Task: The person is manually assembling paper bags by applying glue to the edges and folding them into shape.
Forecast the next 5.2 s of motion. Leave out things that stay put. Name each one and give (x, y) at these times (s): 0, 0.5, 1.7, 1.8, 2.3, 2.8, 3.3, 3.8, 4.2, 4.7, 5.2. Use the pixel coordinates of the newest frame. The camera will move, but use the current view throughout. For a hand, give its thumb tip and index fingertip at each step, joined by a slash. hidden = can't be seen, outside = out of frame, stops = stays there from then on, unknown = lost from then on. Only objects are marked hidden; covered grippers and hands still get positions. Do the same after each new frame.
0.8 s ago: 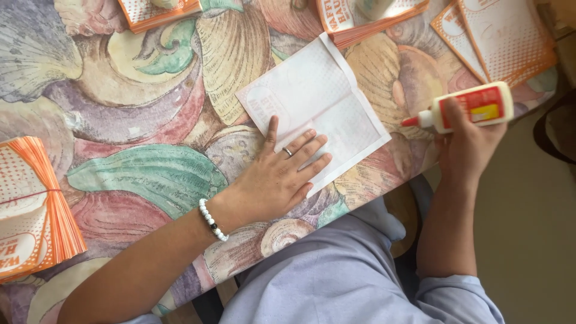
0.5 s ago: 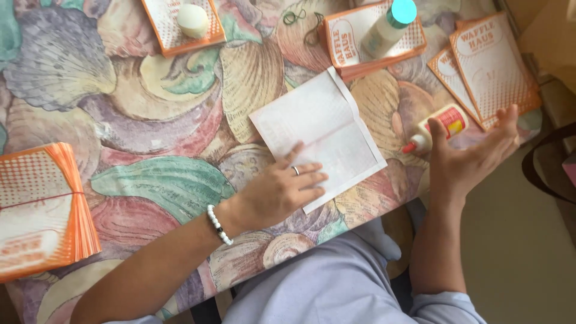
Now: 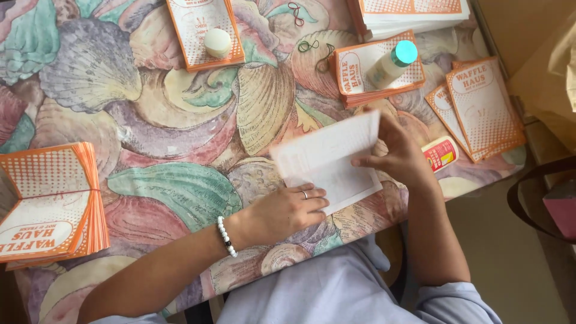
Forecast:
orange and white Waffle Haus paper bag: (329, 162) (320, 174) (315, 133) (315, 137) (319, 140) (326, 174) (317, 153) (325, 173) (331, 165) (330, 168) (305, 170)
left hand: (315, 215)/(321, 217) (281, 127)/(294, 111) (294, 126)/(295, 105) (292, 127)/(295, 113) (293, 139)/(298, 131) (303, 166)/(301, 154) (267, 125)/(271, 120) (300, 146)/(300, 137) (296, 144)/(294, 136) (300, 153)/(299, 143) (296, 149)/(300, 152)
right hand: (352, 170)/(365, 105) (339, 162)/(336, 160) (339, 121)/(368, 67) (333, 132)/(368, 67) (348, 134)/(377, 90) (305, 186)/(317, 139) (328, 190)/(350, 127) (361, 182)/(387, 121) (373, 160)/(410, 123) (377, 154)/(391, 137) (312, 153)/(312, 156)

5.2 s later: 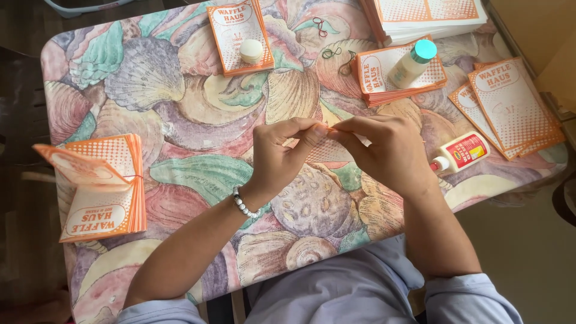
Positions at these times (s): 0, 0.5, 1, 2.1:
orange and white Waffle Haus paper bag: (331, 147) (351, 139) (354, 133) (498, 97)
left hand: (323, 125)/(326, 129) (309, 113)/(314, 118) (307, 113)/(314, 114) (468, 110)/(469, 115)
right hand: (338, 131)/(338, 135) (414, 141)/(409, 144) (395, 179)/(387, 131) (518, 99)/(528, 86)

